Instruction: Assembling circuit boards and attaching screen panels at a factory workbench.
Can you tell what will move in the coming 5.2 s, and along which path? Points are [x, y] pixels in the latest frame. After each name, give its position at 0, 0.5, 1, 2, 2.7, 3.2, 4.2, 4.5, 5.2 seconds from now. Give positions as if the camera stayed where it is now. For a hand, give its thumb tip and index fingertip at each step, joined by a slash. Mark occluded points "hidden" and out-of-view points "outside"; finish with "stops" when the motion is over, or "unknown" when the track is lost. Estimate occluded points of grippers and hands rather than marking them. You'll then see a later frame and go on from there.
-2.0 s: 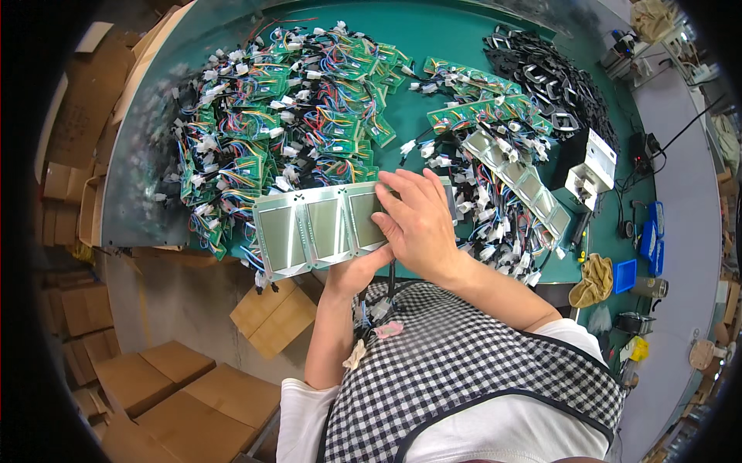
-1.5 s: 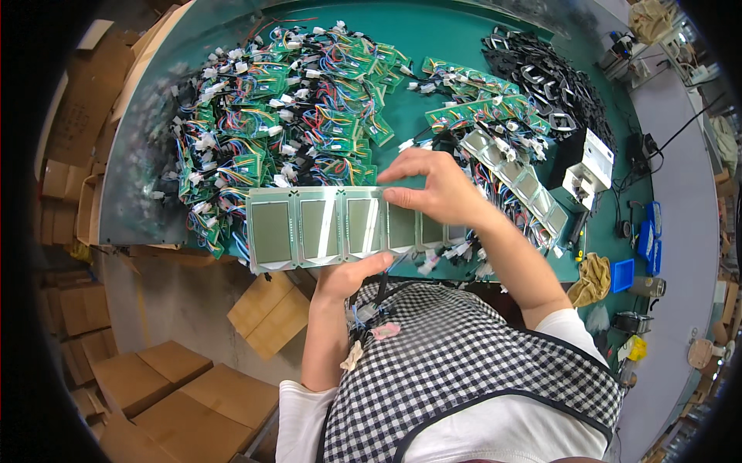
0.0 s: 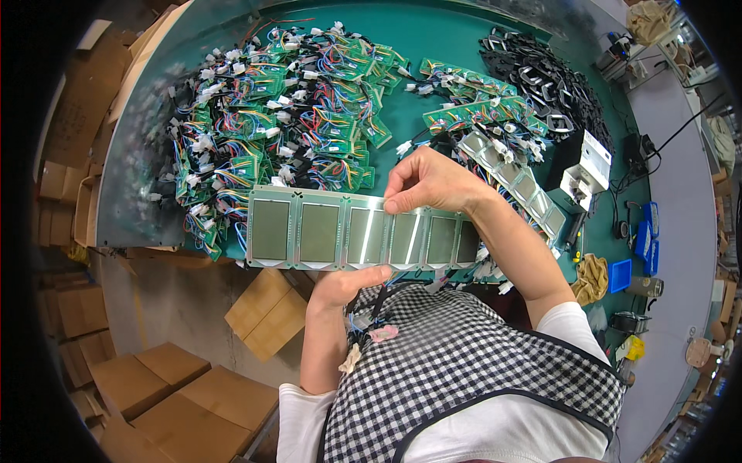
long circuit board strip with six LCD screens: [377, 234] [374, 238] [364, 239] [310, 223] [322, 223] [303, 214] [318, 219] [317, 222] [320, 230]
left hand: [383, 273]/[385, 241] [385, 270]/[384, 248] [382, 268]/[375, 237] [300, 236]/[316, 227] [313, 223]/[325, 213] [283, 233]/[306, 218] [303, 245]/[318, 217] [309, 250]/[327, 222] [325, 254]/[337, 228]

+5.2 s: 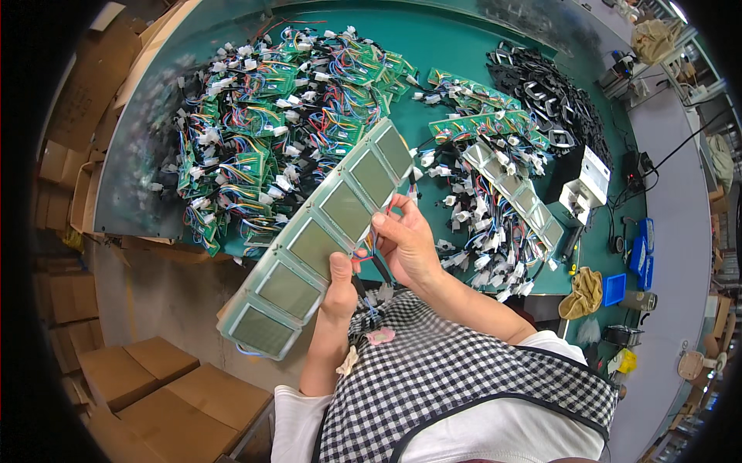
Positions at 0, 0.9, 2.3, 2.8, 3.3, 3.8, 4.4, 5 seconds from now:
long circuit board strip with six LCD screens: [326, 230] [297, 222] [298, 226] [313, 225] [310, 223] [290, 223] [290, 228] [289, 232]
left hand: [332, 254]/[343, 229] [284, 239]/[306, 233] [273, 236]/[292, 227] [288, 237]/[305, 228] [286, 233]/[303, 226] [255, 243]/[270, 227] [251, 255]/[269, 236] [257, 265]/[270, 241]
right hand: [379, 215]/[385, 201] [403, 225]/[409, 224] [415, 231]/[427, 214] [406, 217]/[417, 205] [404, 230]/[420, 211] [408, 212]/[406, 206] unknown

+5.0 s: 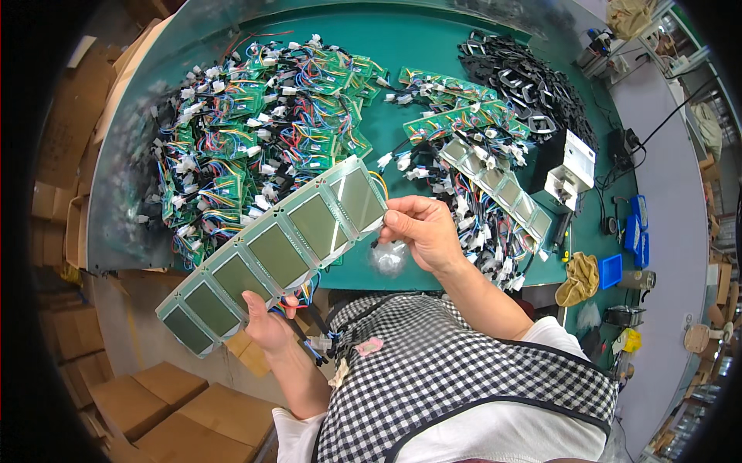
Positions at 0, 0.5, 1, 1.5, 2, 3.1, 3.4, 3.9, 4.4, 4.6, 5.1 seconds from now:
long circuit board strip with six LCD screens: [267, 257] [266, 260] [275, 268] [293, 264] [291, 251] [323, 251] [333, 250] [346, 256] stops
left hand: [239, 292]/[251, 266] [238, 295]/[249, 268] [255, 304]/[262, 272] [298, 283]/[306, 266] [310, 257]/[315, 256] [366, 254]/[340, 231] [369, 258]/[367, 265] [379, 276]/[382, 283] stops
right hand: [390, 216]/[385, 207] [391, 217]/[386, 210] [390, 210]/[385, 207] [360, 213]/[371, 211] [397, 240]/[406, 227] [311, 278]/[321, 257] [319, 225]/[316, 207] [335, 237]/[326, 227] stops

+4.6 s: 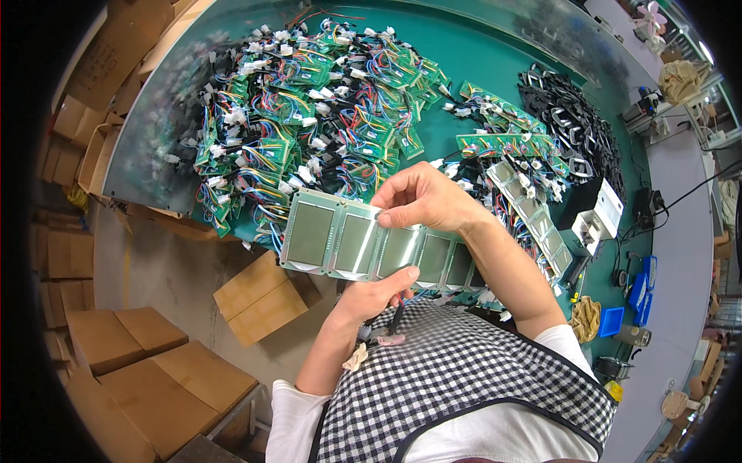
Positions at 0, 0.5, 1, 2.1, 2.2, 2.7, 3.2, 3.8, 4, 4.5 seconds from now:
long circuit board strip with six LCD screens: [386, 247] [388, 246] [385, 246] [289, 227] [286, 229] [341, 220] [353, 236] [360, 233] [363, 228] [416, 196]
left hand: [414, 270]/[412, 277] [416, 271]/[413, 280] [413, 271]/[411, 276] [288, 232]/[292, 232] [279, 232]/[285, 232] [407, 245]/[394, 215] [377, 256]/[369, 257] [383, 262]/[394, 220] [373, 223]/[365, 170] [328, 223]/[344, 209]
right hand: [383, 227]/[375, 213] [387, 227]/[378, 213] [381, 227]/[373, 213] [430, 221]/[437, 214] [418, 245]/[428, 235] [324, 253]/[348, 220] [422, 165]/[426, 167] [466, 197]/[423, 227] [459, 216]/[443, 202] [487, 205]/[482, 179]

